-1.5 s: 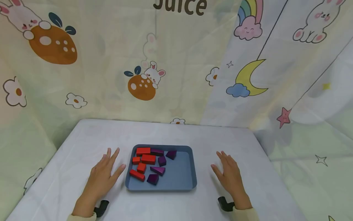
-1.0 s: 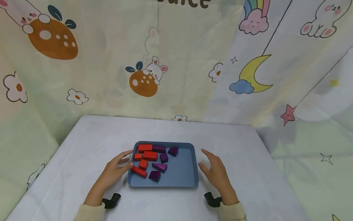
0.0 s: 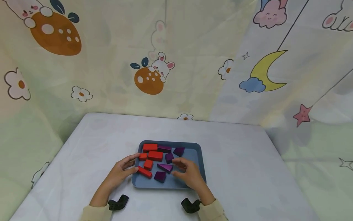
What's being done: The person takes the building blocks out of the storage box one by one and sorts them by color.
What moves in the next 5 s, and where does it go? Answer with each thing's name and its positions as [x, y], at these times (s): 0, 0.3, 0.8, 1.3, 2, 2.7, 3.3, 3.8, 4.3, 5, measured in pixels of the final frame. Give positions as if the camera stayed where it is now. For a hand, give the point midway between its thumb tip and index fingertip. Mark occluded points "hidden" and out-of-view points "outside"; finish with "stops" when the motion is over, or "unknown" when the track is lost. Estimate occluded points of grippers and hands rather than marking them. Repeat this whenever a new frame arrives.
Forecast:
narrow purple wedge block: [166, 168] [166, 167] [176, 165] [195, 157] [214, 149] stops
purple trapezoid block: [179, 152] [179, 152] [179, 152] [179, 152] [179, 152] [179, 152] [179, 152] [179, 152] [179, 150] [188, 145]
right hand: [172, 168] [169, 170] [180, 166] [200, 158] [219, 149] [221, 148] [209, 144] [191, 145] [182, 151] [192, 144]

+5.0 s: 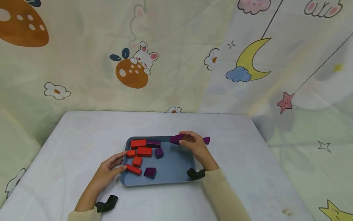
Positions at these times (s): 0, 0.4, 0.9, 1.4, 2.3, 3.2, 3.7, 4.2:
purple trapezoid block: [176, 139] [198, 137] [217, 134] [216, 139] stops
right hand: [181, 139] [203, 137] [223, 132] [221, 136] [221, 137] [185, 153] [165, 161] [153, 171]

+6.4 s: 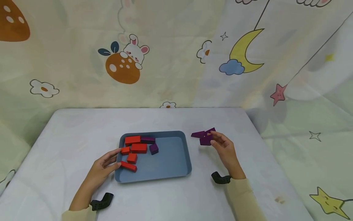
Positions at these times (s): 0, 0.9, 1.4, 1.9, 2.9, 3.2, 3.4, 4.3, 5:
wide purple trapezoid block: [206, 141] [222, 129] stops
right hand: [212, 137] [228, 125] [226, 128] [230, 126] [198, 125] [183, 127] [174, 130] [153, 139] [153, 139]

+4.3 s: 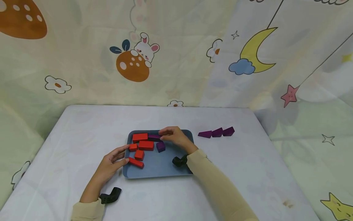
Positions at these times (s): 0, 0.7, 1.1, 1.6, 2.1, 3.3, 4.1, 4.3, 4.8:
long purple block: [155, 138] [156, 139] [166, 132] [189, 129] [217, 129] [242, 129] stops
right hand: [160, 137] [160, 137] [171, 130] [195, 129] [223, 129] [247, 128] [247, 126] [241, 123] [213, 121]

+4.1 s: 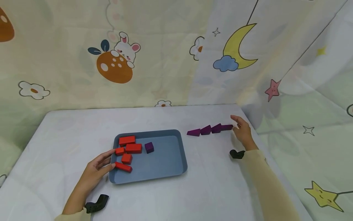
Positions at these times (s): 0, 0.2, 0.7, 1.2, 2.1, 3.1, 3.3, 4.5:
small purple pentagonal block: [149, 147] [149, 147] [149, 147] [149, 147] [148, 147] [184, 128] [194, 126] [239, 122]
right hand: [234, 122] [228, 120] [199, 119] [170, 125] [150, 148] [187, 128] [198, 126] [243, 120]

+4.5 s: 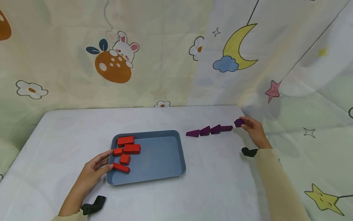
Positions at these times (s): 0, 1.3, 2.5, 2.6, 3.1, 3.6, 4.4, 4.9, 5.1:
small purple pentagonal block: [239, 123] [234, 128] stops
long thin red block: [121, 168] [121, 168] [121, 168] [121, 168] [121, 168] [121, 168] [125, 166] [147, 149] [161, 145]
right hand: [243, 121] [242, 122] [189, 134] [183, 137] [153, 150] [127, 164] [128, 164] [152, 148] [166, 143]

